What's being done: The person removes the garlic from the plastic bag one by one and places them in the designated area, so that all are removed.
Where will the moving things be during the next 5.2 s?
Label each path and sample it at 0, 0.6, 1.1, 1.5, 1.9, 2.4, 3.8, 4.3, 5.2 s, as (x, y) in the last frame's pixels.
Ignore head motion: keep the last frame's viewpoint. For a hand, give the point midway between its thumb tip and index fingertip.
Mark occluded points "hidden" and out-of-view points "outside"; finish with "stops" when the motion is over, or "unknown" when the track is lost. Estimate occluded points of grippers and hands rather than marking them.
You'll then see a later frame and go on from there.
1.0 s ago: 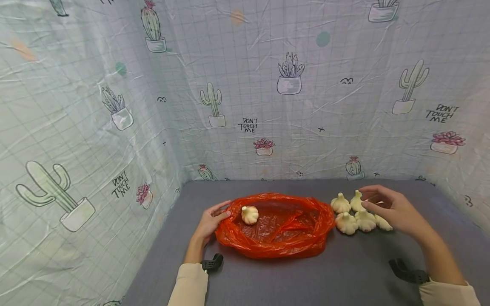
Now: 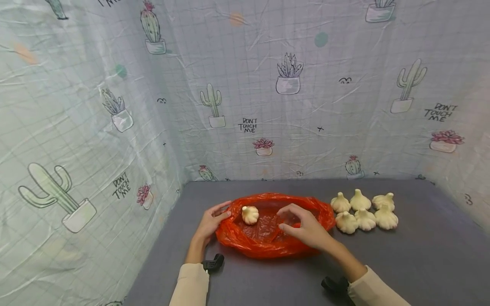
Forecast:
white garlic bulb: (250, 215) (250, 215) (250, 215) (249, 214) (250, 216) (254, 218) (284, 218) (296, 217) (318, 203)
right hand: (277, 222) (257, 215) (250, 214) (247, 214) (247, 215) (251, 219) (282, 218) (294, 218) (317, 203)

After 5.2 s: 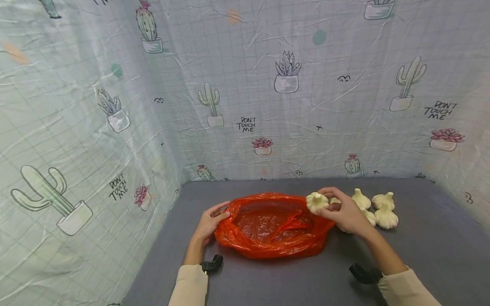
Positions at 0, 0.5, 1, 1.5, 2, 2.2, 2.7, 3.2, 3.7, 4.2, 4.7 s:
white garlic bulb: (317, 202) (335, 193) (359, 185) (381, 183) (400, 185) (405, 188) (408, 195) (408, 204) (407, 209) stops
right hand: (317, 203) (336, 191) (360, 184) (382, 182) (400, 185) (404, 188) (408, 196) (407, 202) (404, 207) (408, 210) (407, 210)

